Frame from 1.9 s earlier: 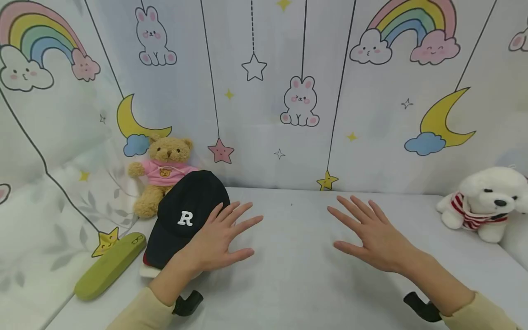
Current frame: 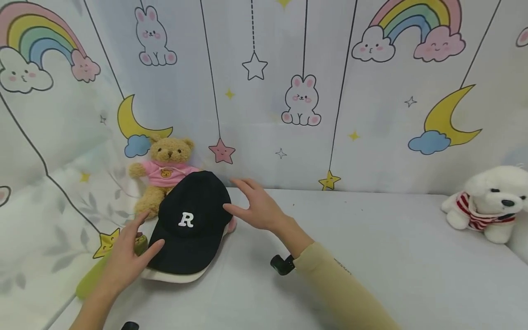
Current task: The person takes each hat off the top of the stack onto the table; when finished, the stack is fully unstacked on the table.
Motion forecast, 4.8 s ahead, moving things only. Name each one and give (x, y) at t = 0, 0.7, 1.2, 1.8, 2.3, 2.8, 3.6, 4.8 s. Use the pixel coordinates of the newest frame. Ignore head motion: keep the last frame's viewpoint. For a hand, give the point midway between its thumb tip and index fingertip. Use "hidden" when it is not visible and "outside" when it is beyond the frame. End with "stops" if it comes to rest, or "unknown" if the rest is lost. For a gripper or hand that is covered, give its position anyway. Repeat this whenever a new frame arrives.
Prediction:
black cap with white R: (189, 221) (188, 221) (187, 221) (188, 221) (192, 215) (200, 202) (227, 193) (263, 195)
left hand: (156, 227) (154, 237) (158, 241) (158, 238) (164, 231) (172, 219) (200, 207) (240, 209)
right hand: (229, 193) (213, 193) (215, 200) (214, 201) (219, 194) (225, 180) (253, 170) (287, 172)

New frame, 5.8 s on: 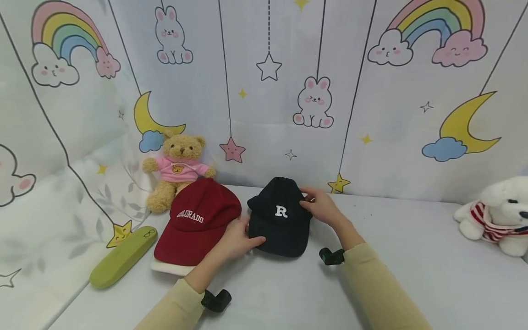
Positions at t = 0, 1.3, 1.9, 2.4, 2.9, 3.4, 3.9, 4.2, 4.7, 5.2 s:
left hand: (261, 232) (251, 232) (240, 235) (232, 237) (223, 235) (205, 232) (175, 224) (165, 226) (167, 233) (165, 235)
right hand: (301, 196) (273, 217) (271, 216) (269, 211) (269, 208) (252, 200) (233, 195) (227, 196) (218, 204) (219, 206)

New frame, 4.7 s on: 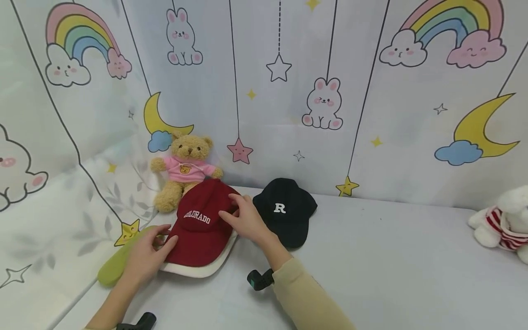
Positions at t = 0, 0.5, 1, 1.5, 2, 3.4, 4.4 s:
red Colorado cap: (200, 222) (200, 221) (201, 221) (204, 214) (207, 214) (266, 183) (333, 195)
left hand: (174, 233) (173, 235) (172, 233) (170, 227) (175, 230) (236, 198) (306, 209)
right hand: (226, 205) (226, 207) (225, 206) (230, 196) (231, 195) (290, 163) (361, 174)

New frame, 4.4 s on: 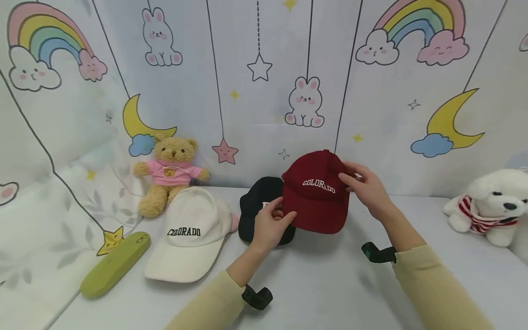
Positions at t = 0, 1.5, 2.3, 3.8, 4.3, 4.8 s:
red Colorado cap: (317, 192) (330, 216) stops
left hand: (292, 206) (314, 237) (309, 236) (270, 230) (259, 229) (239, 227)
right hand: (343, 169) (349, 198) (347, 197) (327, 209) (323, 204) (298, 196)

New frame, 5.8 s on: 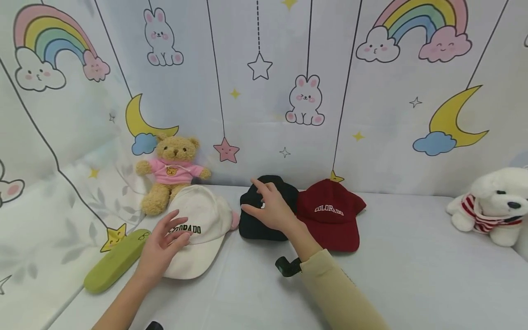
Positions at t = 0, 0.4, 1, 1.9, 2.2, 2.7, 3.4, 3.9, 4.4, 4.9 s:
white Colorado cap: (191, 231) (191, 231) (191, 231) (187, 232) (186, 232) (187, 230) (187, 224) (187, 219) (191, 224) (196, 229)
left hand: (184, 224) (163, 221) (159, 233) (159, 243) (160, 244) (158, 241) (155, 236) (154, 232) (163, 232) (166, 236)
right hand: (248, 193) (229, 194) (212, 195) (211, 208) (211, 208) (210, 205) (209, 197) (211, 192) (213, 190) (221, 198)

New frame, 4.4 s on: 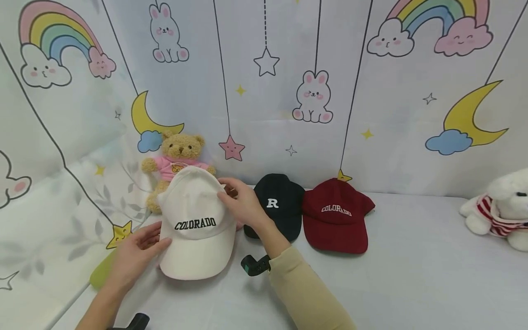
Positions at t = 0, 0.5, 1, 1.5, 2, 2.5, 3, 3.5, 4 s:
white Colorado cap: (196, 224) (201, 228) (202, 230) (202, 227) (208, 218) (219, 213) (258, 207) (303, 201) (345, 196)
left hand: (167, 231) (171, 235) (171, 241) (171, 239) (176, 228) (188, 223) (227, 215) (272, 209) (312, 204)
right hand: (218, 189) (226, 196) (229, 205) (230, 201) (237, 190) (250, 185) (286, 180) (334, 171) (378, 165)

